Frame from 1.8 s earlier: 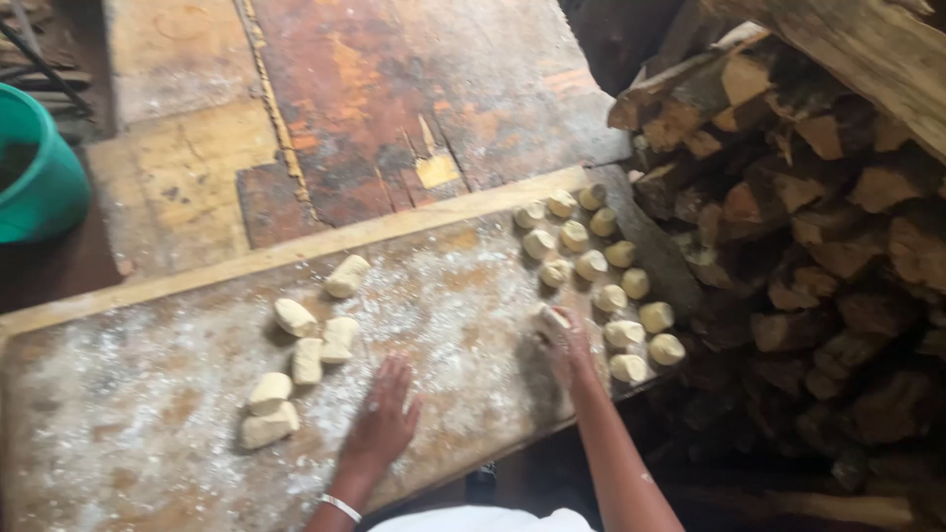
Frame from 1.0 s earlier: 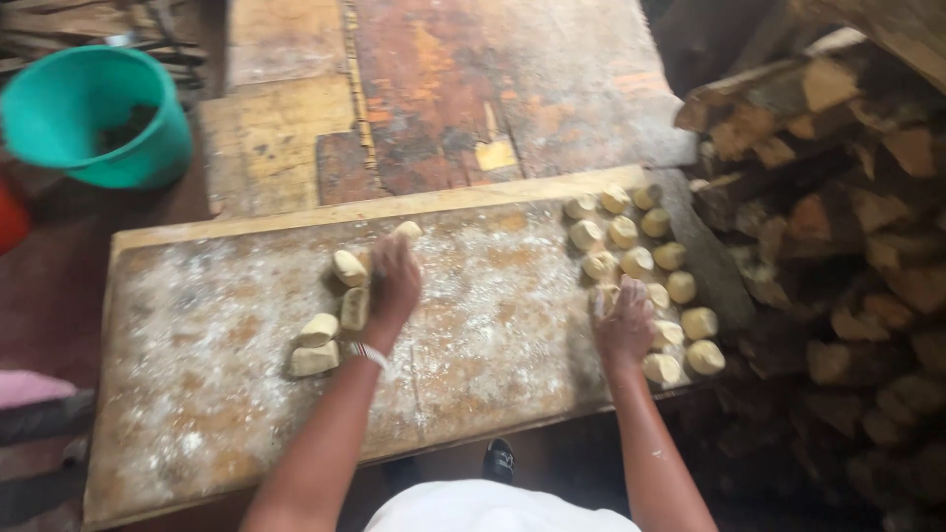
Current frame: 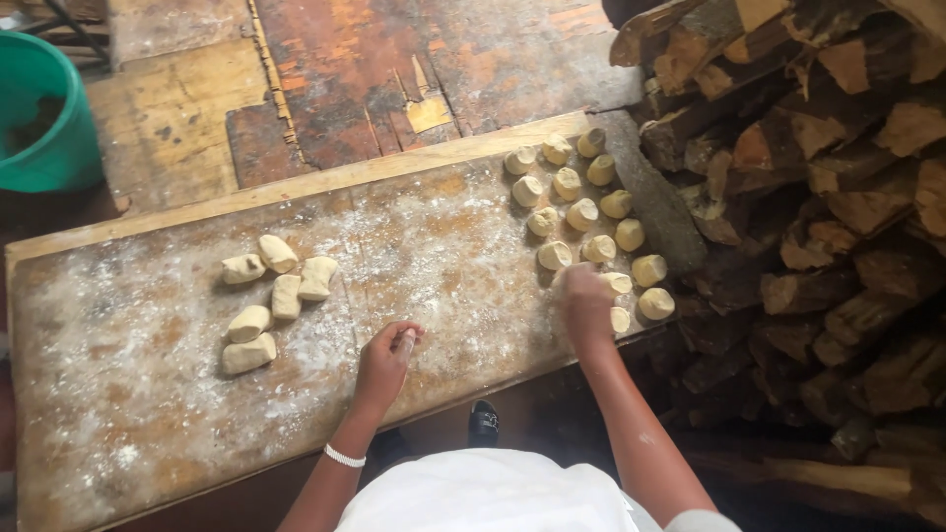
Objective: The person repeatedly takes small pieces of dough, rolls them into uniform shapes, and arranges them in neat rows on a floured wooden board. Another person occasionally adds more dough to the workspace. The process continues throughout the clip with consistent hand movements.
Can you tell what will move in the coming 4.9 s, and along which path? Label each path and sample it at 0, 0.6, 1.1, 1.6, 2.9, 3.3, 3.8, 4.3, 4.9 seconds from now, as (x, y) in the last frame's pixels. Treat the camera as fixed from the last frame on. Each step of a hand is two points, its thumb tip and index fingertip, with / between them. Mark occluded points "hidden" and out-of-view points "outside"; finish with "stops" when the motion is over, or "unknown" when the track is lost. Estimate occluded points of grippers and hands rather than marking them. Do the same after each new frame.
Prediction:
pale dough piece: (318, 278) (323, 274) (327, 267) (490, 340) (596, 342) (584, 344) (516, 315) stops
pale dough piece: (278, 253) (278, 253) (278, 253) (278, 253) (278, 253) (278, 253) (283, 236) (441, 314) (466, 159)
pale dough piece: (287, 296) (287, 296) (287, 296) (287, 296) (287, 296) (287, 296) (287, 296) (287, 296) (258, 282)
left hand: (413, 333)/(421, 330) (365, 286)/(342, 257) (333, 283)/(340, 261) (467, 333)/(468, 327) (576, 301)/(580, 289) (453, 300)/(459, 289) (308, 247)/(289, 222) (364, 299)/(365, 270) (283, 296)/(264, 269)
right hand: (565, 283)/(566, 275) (547, 280)/(574, 271) (546, 288)/(573, 271) (490, 353)/(489, 331) (555, 340)/(583, 315) (552, 338)/(578, 312) (424, 339)/(422, 305) (442, 295)/(446, 296) (447, 156)/(455, 151)

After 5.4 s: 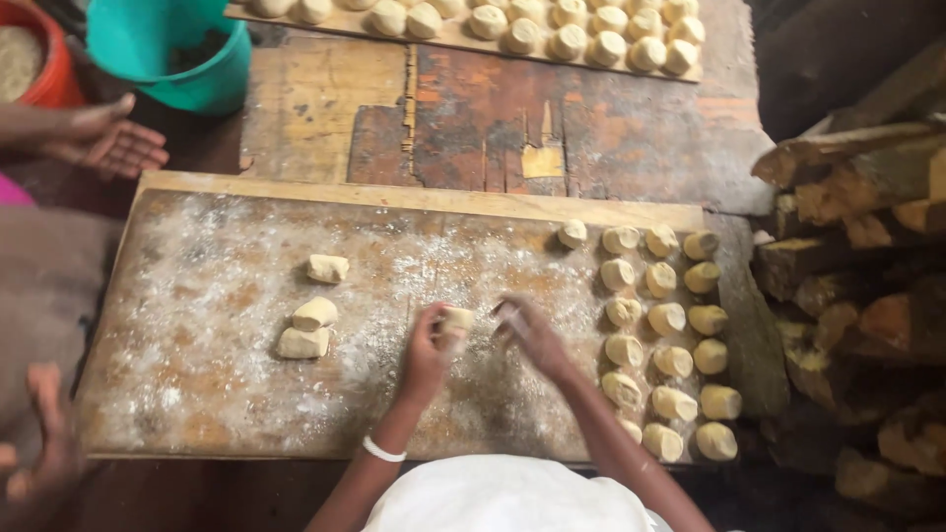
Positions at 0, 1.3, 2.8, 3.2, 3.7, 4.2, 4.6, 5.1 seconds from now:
pale dough piece: (454, 321) (591, 280) stops
pale dough piece: (327, 269) (356, 266) (578, 316) (583, 311) (583, 311) (591, 316) (586, 313) (597, 320)
pale dough piece: (313, 313) hidden (337, 307) (460, 351) (618, 363) (615, 360) stops
left hand: (456, 331)/(449, 308) (349, 273)/(356, 255) (336, 317)/(331, 294) (459, 369)/(462, 337) (428, 351)/(434, 334) (426, 356)/(430, 345) (419, 353)/(424, 342) (420, 346)/(423, 338)
right hand: (506, 319)/(505, 302) (583, 281)/(601, 273) (567, 305)/(598, 304) (473, 333)/(456, 331) (603, 349)/(612, 354) (589, 314)/(605, 312) (582, 323)/(594, 297) (580, 349)/(599, 363)

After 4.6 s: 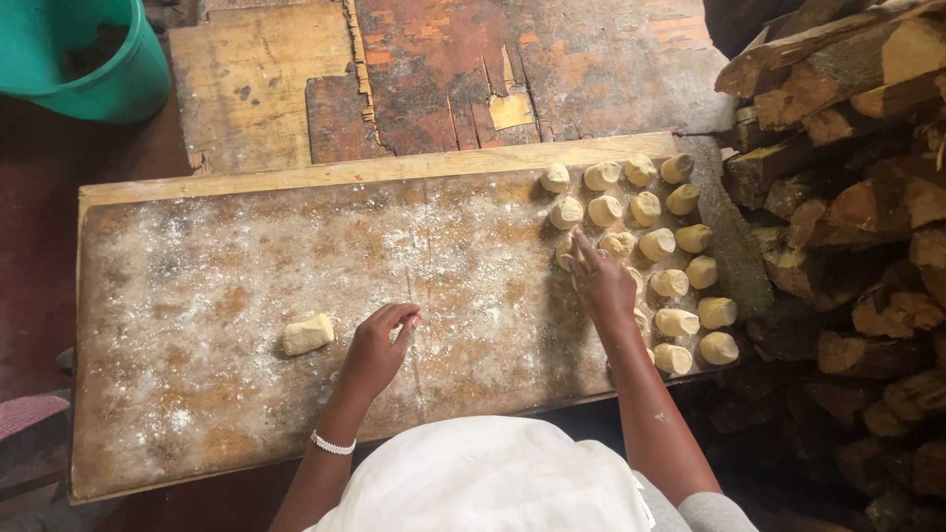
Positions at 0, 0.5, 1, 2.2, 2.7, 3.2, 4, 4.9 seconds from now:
pale dough piece: (307, 334) (307, 334) (337, 313) (582, 338) (586, 343) (582, 346) (587, 340) (589, 334)
left hand: (415, 322)/(417, 310) (414, 314)/(415, 305) (348, 336)/(341, 296) (460, 376)/(464, 367) (465, 403)/(464, 394) (458, 421)/(457, 410) (429, 416)/(429, 410) (346, 366)/(310, 331)
right hand: (568, 263)/(575, 235) (569, 288)/(589, 297) (580, 288)/(599, 275) (582, 335)/(586, 326) (572, 341)/(586, 334) (572, 344)/(581, 335) (573, 339)/(585, 321) (484, 349)/(485, 313)

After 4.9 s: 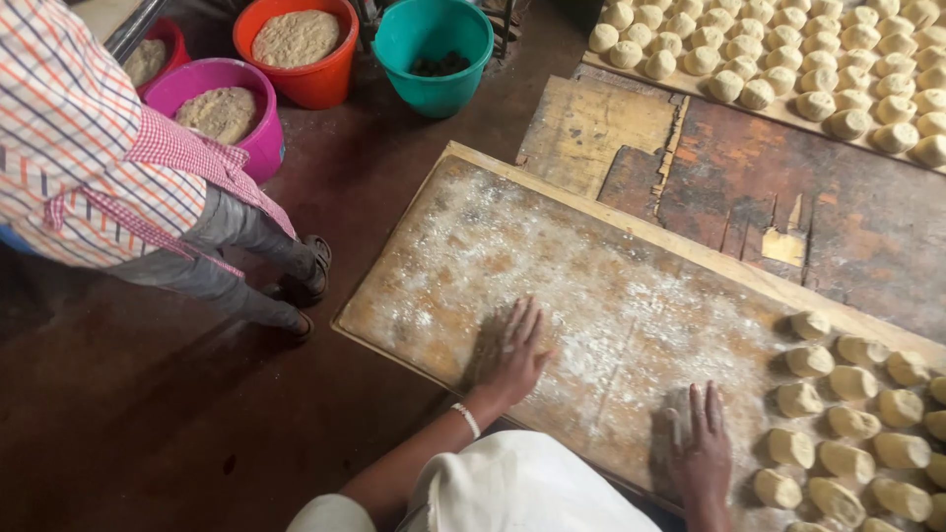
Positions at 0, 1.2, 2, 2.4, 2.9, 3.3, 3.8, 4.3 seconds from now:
pale dough piece: hidden hidden (684, 304) (725, 314) (781, 266) (772, 266) stops
pale dough piece: hidden hidden (614, 165) (614, 165) (614, 165) (614, 165) (606, 170) (690, 332)
pale dough piece: hidden hidden (549, 285) (537, 270) (530, 275) stops
left hand: (554, 350)/(539, 308) (549, 324)/(541, 292) (544, 285)/(531, 247) (557, 308)/(553, 277) (572, 317)/(563, 285) (590, 302)/(599, 278) (601, 178)/(609, 174) (689, 345)/(697, 329)
right hand: (669, 414)/(687, 383) (674, 392)/(684, 372) (672, 303)/(699, 292) (738, 321)/(721, 313) (767, 259)/(773, 272) (750, 261)/(769, 252) (698, 364)/(703, 348) (699, 326)/(679, 332)

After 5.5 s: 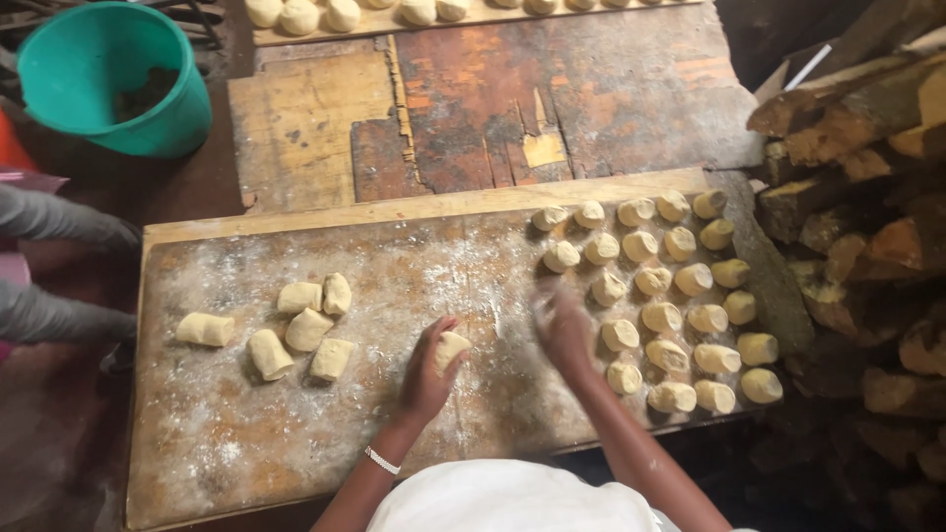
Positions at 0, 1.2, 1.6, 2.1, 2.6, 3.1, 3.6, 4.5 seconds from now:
pale dough piece: (449, 349) (566, 289) stops
pale dough piece: (331, 359) (331, 359) (322, 348) (476, 368) (590, 319) (573, 323) stops
pale dough piece: (336, 294) (336, 294) (336, 294) (336, 294) (352, 287) (401, 326) (578, 377) (581, 367)
pale dough piece: (307, 330) (307, 330) (307, 330) (307, 330) (307, 330) (307, 330) (307, 330) (436, 395)
left hand: (463, 358)/(450, 319) (388, 345)/(380, 320) (351, 354)/(341, 329) (478, 373)/(471, 356) (373, 290)/(355, 275) (400, 333)/(393, 309) (452, 392)/(457, 385) (442, 401)/(436, 367)
right hand: (525, 300)/(536, 290) (579, 278)/(592, 272) (495, 364)/(490, 349) (493, 358)/(468, 356) (577, 313)/(587, 317) (512, 356)/(520, 331) (582, 369)/(588, 361) (470, 393)/(452, 380)

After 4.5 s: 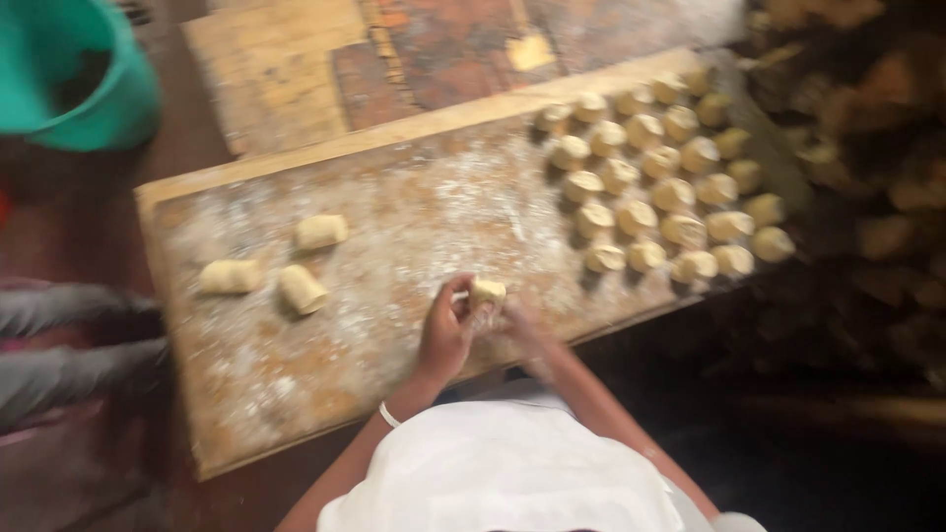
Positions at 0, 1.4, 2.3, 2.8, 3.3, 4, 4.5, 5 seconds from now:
pale dough piece: (486, 293) (645, 295) (642, 300) (633, 293) (633, 293) (633, 293) (633, 293) hidden
pale dough piece: (321, 231) (338, 246) (497, 305) (498, 315) (548, 265) (503, 103) (524, 121) (524, 121)
pale dough piece: (301, 290) (301, 290) (301, 290) (301, 290) (301, 290) (294, 261) (449, 268) (568, 170)
pale dough piece: (231, 276) (231, 276) (231, 276) (231, 276) (231, 276) (231, 276) (231, 276) (275, 279)
left hand: (485, 308)/(473, 279) (351, 257)/(323, 235) (492, 308)/(494, 297) (476, 334)/(474, 312) (389, 299)/(394, 293) (328, 264)/(276, 259) (417, 266)/(400, 222) (298, 275)/(272, 262)
right hand: (510, 299)/(488, 294) (624, 285)/(634, 284) (599, 317)/(602, 295) (499, 323)/(493, 299) (558, 242)/(547, 250) (487, 104)/(499, 95) (455, 257)/(453, 257) (553, 170)/(561, 165)

